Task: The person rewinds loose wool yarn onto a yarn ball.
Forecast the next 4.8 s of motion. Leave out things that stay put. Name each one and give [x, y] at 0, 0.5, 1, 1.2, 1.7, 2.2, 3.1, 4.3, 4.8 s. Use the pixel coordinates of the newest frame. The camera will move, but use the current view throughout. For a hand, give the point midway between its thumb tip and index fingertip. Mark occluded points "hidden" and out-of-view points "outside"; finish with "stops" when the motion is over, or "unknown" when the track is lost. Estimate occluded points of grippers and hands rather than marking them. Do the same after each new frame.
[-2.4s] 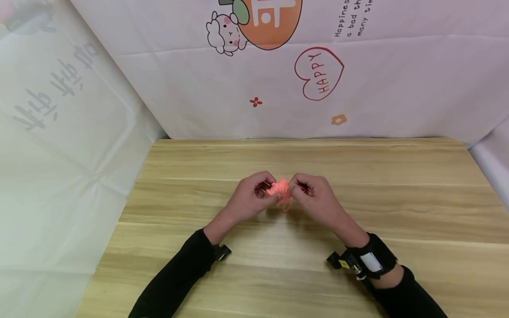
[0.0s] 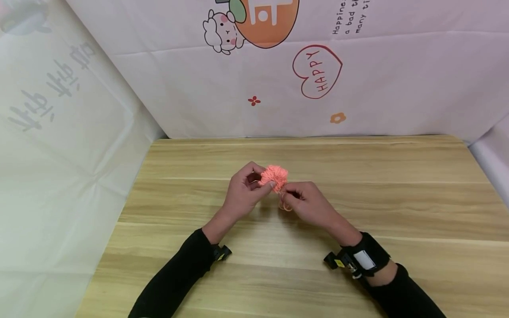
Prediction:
coral pink yarn ball with loose strand: [274, 178] [275, 181] [277, 189] [278, 192] [282, 201] [284, 205] [283, 193] [274, 177] [276, 179]
left hand: [274, 181] [276, 185] [278, 193] [279, 195] [283, 201] [285, 205] [284, 189] [272, 178] [274, 182]
right hand: [287, 200] [287, 200] [290, 194] [293, 191] [297, 188] [293, 189] [292, 189] [286, 202] [288, 201]

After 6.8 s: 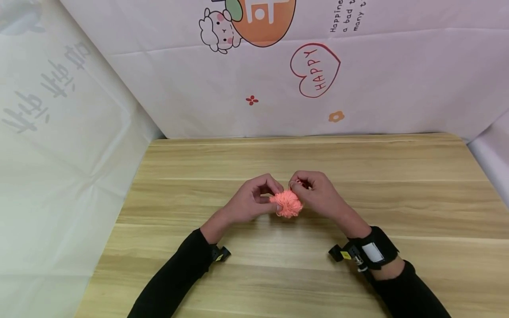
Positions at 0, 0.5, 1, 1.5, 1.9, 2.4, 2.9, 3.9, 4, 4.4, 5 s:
coral pink yarn ball with loose strand: [287, 203] [285, 197] [276, 179] [273, 177] [277, 179] [281, 184] [277, 185] [269, 179] [269, 180] [273, 190] [282, 208]
left hand: [283, 202] [281, 196] [271, 182] [270, 179] [273, 182] [279, 184] [277, 185] [272, 180] [272, 181] [277, 190] [286, 207]
right hand: [296, 189] [294, 189] [290, 198] [282, 191] [283, 181] [283, 185] [282, 188] [285, 196] [286, 195] stops

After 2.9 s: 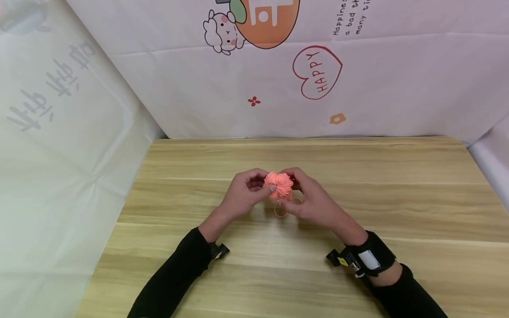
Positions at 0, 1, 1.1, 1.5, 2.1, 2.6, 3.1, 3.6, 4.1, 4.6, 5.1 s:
coral pink yarn ball with loose strand: [278, 185] [271, 180] [271, 181] [274, 190] [283, 208] [287, 207] [286, 201] [278, 184] [268, 170] [271, 175] [277, 193]
left hand: [279, 185] [273, 180] [274, 181] [279, 191] [287, 207] [290, 206] [288, 199] [278, 181] [268, 171] [272, 176] [281, 193]
right hand: [283, 189] [286, 196] [288, 195] [290, 192] [288, 193] [292, 189] [294, 186] [295, 188] [289, 198] stops

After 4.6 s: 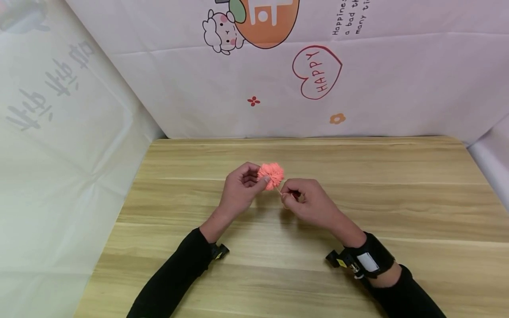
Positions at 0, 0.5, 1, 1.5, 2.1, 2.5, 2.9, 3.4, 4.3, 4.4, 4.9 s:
coral pink yarn ball with loose strand: [270, 175] [277, 194] [283, 208] [286, 209] [282, 197] [273, 178] [273, 178] [274, 184] [280, 208] [282, 208] [283, 210]
left hand: [271, 176] [281, 193] [285, 205] [287, 206] [282, 194] [272, 179] [271, 179] [276, 187] [282, 206] stops

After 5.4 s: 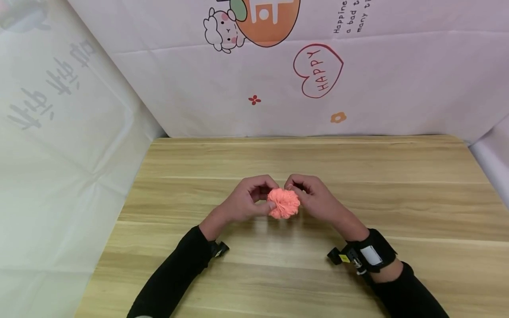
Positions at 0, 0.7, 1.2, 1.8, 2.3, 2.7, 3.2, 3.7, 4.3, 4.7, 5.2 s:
coral pink yarn ball with loose strand: [283, 203] [271, 174] [271, 174] [276, 189] [281, 206] [283, 212] [284, 212] [282, 202] [273, 178] [271, 172] [274, 177]
left hand: [282, 201] [271, 175] [270, 177] [277, 192] [282, 204] [284, 209] [283, 209] [279, 201] [271, 179] [270, 176] [274, 181]

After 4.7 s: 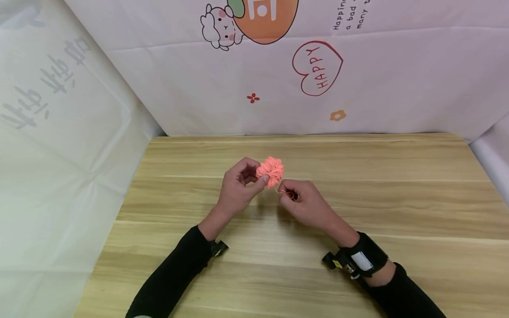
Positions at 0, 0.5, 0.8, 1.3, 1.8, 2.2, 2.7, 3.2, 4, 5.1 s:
coral pink yarn ball with loose strand: [270, 171] [273, 177] [277, 184] [281, 203] [285, 214] [284, 210] [277, 191] [273, 174] [274, 176] [275, 181]
left hand: [269, 175] [273, 181] [278, 189] [283, 203] [285, 211] [281, 207] [276, 191] [271, 179] [273, 181] [275, 186]
right hand: [286, 198] [290, 197] [292, 194] [294, 193] [292, 195] [291, 194] [282, 188] [285, 197] [288, 191] [284, 186]

